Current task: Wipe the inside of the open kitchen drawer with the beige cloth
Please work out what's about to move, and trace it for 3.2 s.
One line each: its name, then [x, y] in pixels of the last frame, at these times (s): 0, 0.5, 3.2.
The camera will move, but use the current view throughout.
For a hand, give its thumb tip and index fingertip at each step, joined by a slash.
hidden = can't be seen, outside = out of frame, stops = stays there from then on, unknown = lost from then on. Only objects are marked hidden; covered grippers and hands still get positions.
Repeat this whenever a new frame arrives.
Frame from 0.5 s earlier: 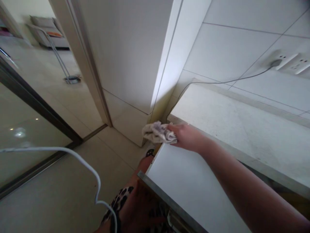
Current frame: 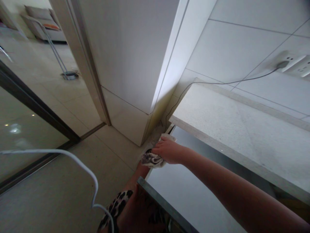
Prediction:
beige patterned cloth: [155, 155] [159, 145] hidden
left hand: [148, 193]/[163, 190] [150, 165]/[160, 164] [147, 195]/[158, 199]
right hand: [162, 156]/[155, 155] [168, 148]/[164, 146] unknown

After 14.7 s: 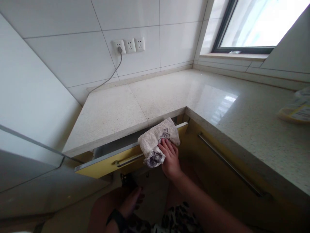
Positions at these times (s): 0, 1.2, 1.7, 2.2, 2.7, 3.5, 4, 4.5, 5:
beige patterned cloth: [157, 142] [117, 153] [172, 126] [122, 152] [115, 165] [105, 150] [101, 158] [141, 146] [166, 138]
yellow drawer with white interior and metal handle: [132, 154] [144, 141] [131, 138] [131, 138] [131, 138] [131, 138] [131, 138] [131, 138] [137, 138]
right hand: [166, 155]/[159, 144] [123, 163]/[118, 155] [168, 133]/[169, 131] [119, 155]/[119, 158] [124, 152]/[122, 150] [109, 159]/[106, 156] [103, 165]/[99, 163] [145, 150]/[141, 147] [172, 137]/[172, 134]

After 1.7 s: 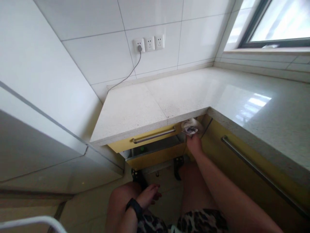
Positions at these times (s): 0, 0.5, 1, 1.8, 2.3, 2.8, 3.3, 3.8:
beige patterned cloth: [191, 127] [138, 149] [134, 159] [124, 145] [119, 151] [156, 144] [184, 139] [188, 128]
yellow drawer with white interior and metal handle: [149, 137] [149, 137] [149, 137] [149, 137] [149, 137] [149, 137] [155, 136] [155, 141]
right hand: [187, 134]/[186, 131] [136, 151]/[136, 154] [142, 149]/[140, 147] [127, 153]/[125, 150] [121, 158]/[117, 156] [161, 149]/[156, 145] [191, 138]/[190, 135] [186, 130]/[186, 125]

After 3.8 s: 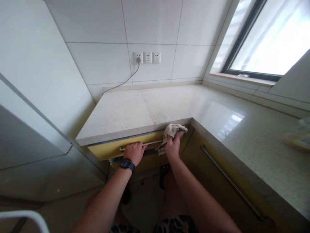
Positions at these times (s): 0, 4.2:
beige patterned cloth: [171, 134] [146, 162]
left hand: [145, 146]/[141, 148] [134, 163]/[135, 159]
right hand: [170, 136]/[170, 131] [138, 174]/[137, 165]

